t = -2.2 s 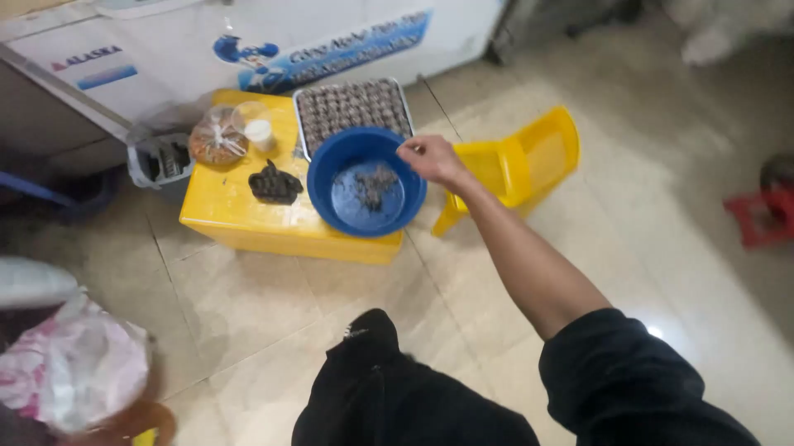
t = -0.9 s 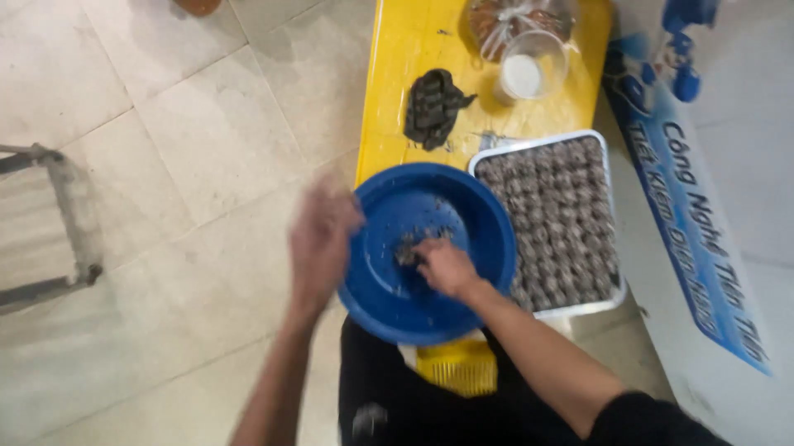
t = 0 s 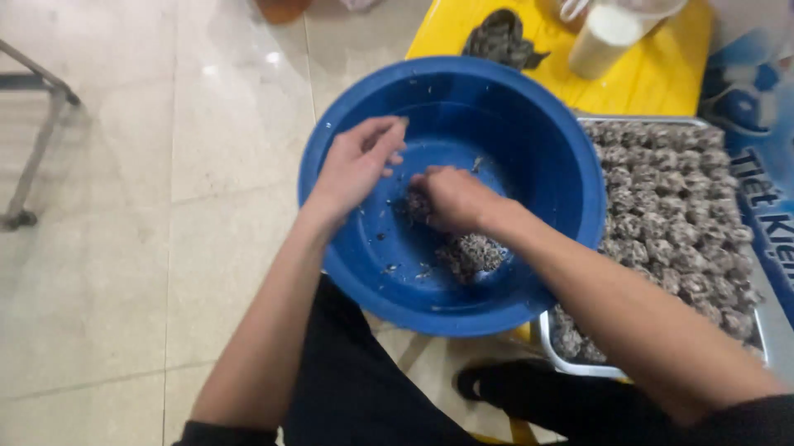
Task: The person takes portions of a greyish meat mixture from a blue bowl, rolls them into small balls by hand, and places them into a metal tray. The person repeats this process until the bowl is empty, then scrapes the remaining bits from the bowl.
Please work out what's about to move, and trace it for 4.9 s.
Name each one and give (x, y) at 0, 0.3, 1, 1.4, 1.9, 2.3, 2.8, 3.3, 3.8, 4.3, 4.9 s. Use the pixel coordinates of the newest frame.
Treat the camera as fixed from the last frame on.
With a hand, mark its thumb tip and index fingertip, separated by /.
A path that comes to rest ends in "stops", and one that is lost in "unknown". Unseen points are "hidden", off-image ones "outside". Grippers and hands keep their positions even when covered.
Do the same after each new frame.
large lump of grey meat mixture: (418, 206) (435, 196) (430, 164) (467, 187) (457, 187) (449, 150) (420, 139) (385, 129) (366, 132) (376, 132) (401, 163)
small grey meatball: hidden hidden hidden hidden hidden (513, 155) (520, 194) (433, 166) (447, 162) (464, 157) (472, 166)
left hand: (405, 133)/(404, 131) (421, 139)/(431, 160) (423, 110)/(452, 157) (469, 144)/(482, 177) (469, 148)/(475, 172) (440, 120)/(455, 137) (404, 102)/(431, 123) (366, 85)/(384, 114) (352, 89)/(366, 124) (365, 88)/(384, 118) (425, 110)/(428, 144)
right hand: (418, 220)/(419, 198) (426, 209)/(434, 165) (400, 104)/(438, 141) (456, 133)/(478, 166) (465, 128)/(479, 178) (535, 101)/(503, 152) (516, 139)/(508, 149) (424, 176)/(424, 176) (425, 183)/(433, 184) (466, 135)/(457, 151) (482, 132)/(465, 130)

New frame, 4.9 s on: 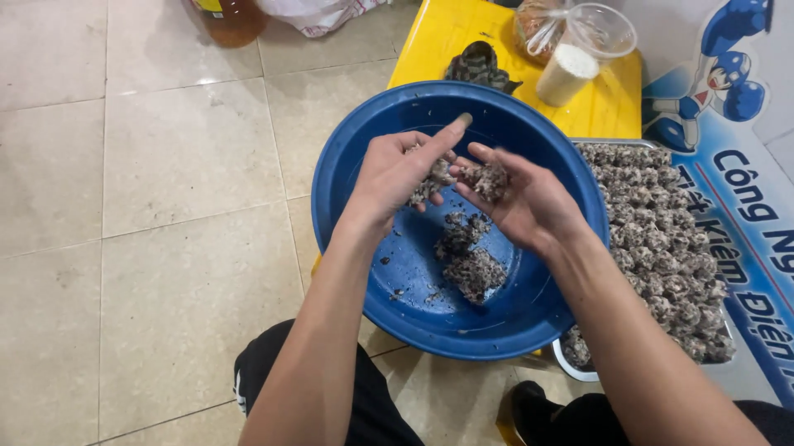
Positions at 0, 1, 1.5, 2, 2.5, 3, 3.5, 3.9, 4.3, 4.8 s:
large lump of grey meat mixture: (428, 177) (447, 197) (436, 185) (432, 185) (440, 187) (441, 190) (428, 190) (449, 193) (452, 187) (453, 198)
small grey meatball: (488, 181) (490, 172) (533, 187) (545, 189) (777, 310) outside (736, 328) stops
left hand: (462, 122)/(453, 158) (484, 172)/(479, 165) (474, 151)/(464, 146) (473, 148)/(466, 145) (482, 154)/(480, 155) (484, 158)/(475, 162) (467, 157)/(460, 160) (487, 153)/(478, 174) (453, 111)/(471, 146) (437, 119)/(473, 152)
right hand: (497, 147)/(469, 146) (486, 132)/(480, 113) (538, 147)/(521, 164) (550, 140)/(545, 175) (783, 269)/(768, 294) outside (751, 321)/(746, 311) outside (460, 202)/(469, 145) (449, 145)/(447, 177)

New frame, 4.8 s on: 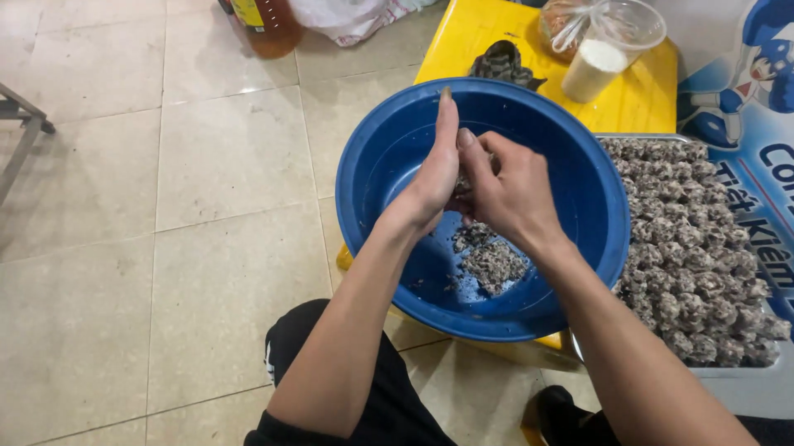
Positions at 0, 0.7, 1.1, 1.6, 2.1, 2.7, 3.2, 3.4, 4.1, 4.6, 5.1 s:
large lump of grey meat mixture: (466, 183) (467, 176) (466, 165) (450, 157) (454, 161) (462, 171) (470, 181) (470, 189) (460, 174) (453, 183) (448, 177)
small grey meatball: hidden hidden hidden (524, 179) (518, 179) (511, 172) (529, 169) (512, 150) (545, 164) (529, 170) (538, 168)
left hand: (449, 106)/(487, 139) (461, 109)/(494, 169) (466, 107)/(488, 165) (465, 112)/(472, 123) (470, 114)/(478, 125) (487, 132)/(489, 147) (499, 163)/(498, 165) (509, 174)/(499, 163) (489, 152)/(491, 143) (487, 153)/(491, 139) (479, 148)/(482, 141)
right hand: (462, 131)/(461, 164) (487, 109)/(470, 153) (471, 107)/(447, 156) (534, 144)/(530, 161) (545, 148)/(525, 156) (542, 146)/(513, 142) (559, 132)/(533, 152) (528, 140)/(518, 121) (561, 135)/(529, 142) (489, 145)/(495, 133) (513, 139)/(513, 131)

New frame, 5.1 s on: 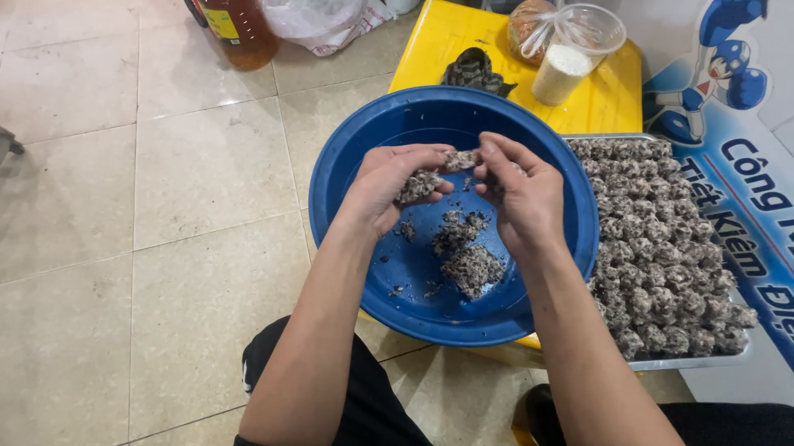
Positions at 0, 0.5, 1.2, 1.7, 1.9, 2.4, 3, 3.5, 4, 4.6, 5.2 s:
large lump of grey meat mixture: (419, 186) (410, 179) (413, 179) (422, 184) (427, 186) (435, 177) (483, 172) (469, 171) (501, 159) (494, 180) (491, 188)
small grey meatball: (506, 173) (502, 177) (529, 182) (683, 264) (648, 323) hidden hidden hidden hidden hidden hidden
left hand: (447, 157)/(451, 149) (436, 148)/(441, 141) (443, 140)/(449, 144) (456, 138)/(458, 148) (462, 146)/(454, 157) (434, 121)/(458, 149) (469, 153)/(468, 158) (471, 169)/(462, 155) (444, 143)/(441, 131) (422, 140)/(435, 145) (433, 140)/(438, 148)
right hand: (481, 146)/(481, 138) (498, 137)/(488, 146) (541, 161)/(512, 153) (708, 239)/(667, 242) (621, 323)/(616, 308) (570, 256)/(575, 242) (497, 136)/(476, 152) (471, 123)/(465, 144) (508, 132)/(495, 149) (514, 151)/(500, 163) (517, 142)/(499, 167)

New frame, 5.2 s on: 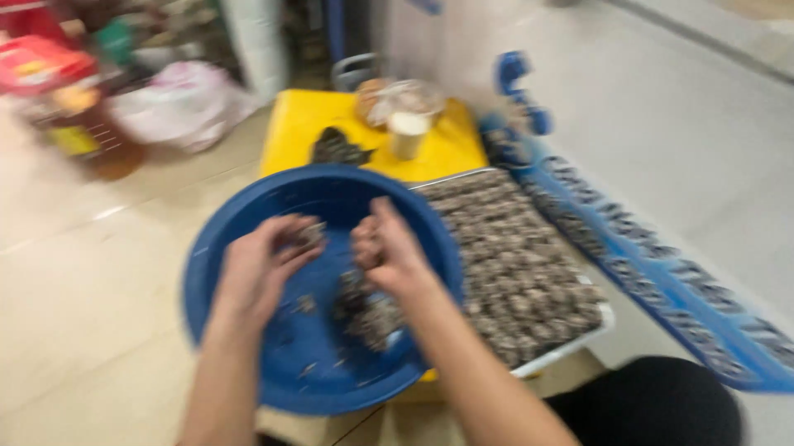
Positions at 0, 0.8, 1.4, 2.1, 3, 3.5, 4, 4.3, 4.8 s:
large lump of grey meat mixture: (370, 243) (360, 234) (486, 225) hidden hidden hidden hidden hidden hidden
small grey meatball: (351, 295) (351, 295) (351, 295) (351, 295) (377, 248) (348, 266) (351, 236) (347, 234) (380, 234)
left hand: (295, 217)/(304, 222) (293, 211)/(300, 210) (292, 211)/(303, 214) (299, 213)/(304, 210) (289, 213)/(295, 213) (290, 220)/(297, 216) (316, 251)/(314, 229) (336, 265)/(338, 247) (311, 236)/(316, 232)
right hand: (380, 198)/(370, 223) (363, 213)/(347, 210) (486, 203)/(477, 213) (466, 276)/(467, 267) (367, 219)/(356, 233) (319, 220)/(336, 261) (337, 219)/(329, 220) (334, 201)/(324, 211) (383, 194)/(365, 202)

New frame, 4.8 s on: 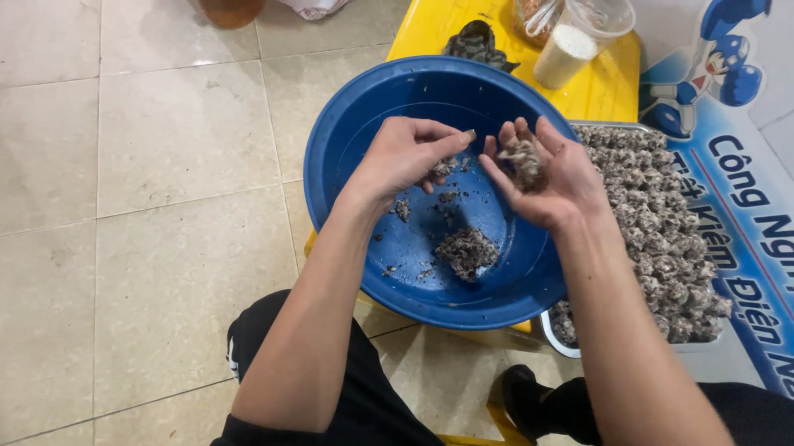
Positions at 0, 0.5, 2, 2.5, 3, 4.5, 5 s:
small grey meatball: (525, 164) (545, 156) (543, 178) (711, 281) (715, 319) hidden hidden
crumbly clump of grey meat mixture: (466, 251) (466, 251) (466, 251) (466, 251) (466, 251) (468, 197) (449, 143)
left hand: (466, 139)/(464, 137) (464, 129)/(458, 132) (470, 122)/(462, 126) (487, 128)/(478, 133) (488, 130)/(478, 139) (479, 120)/(465, 146) (441, 104)/(456, 129)
right hand: (544, 119)/(523, 121) (559, 105)/(549, 115) (557, 127)/(548, 164) (711, 219)/(719, 263) (716, 276)/(718, 311) (476, 224)/(472, 166) (436, 127)/(445, 130)

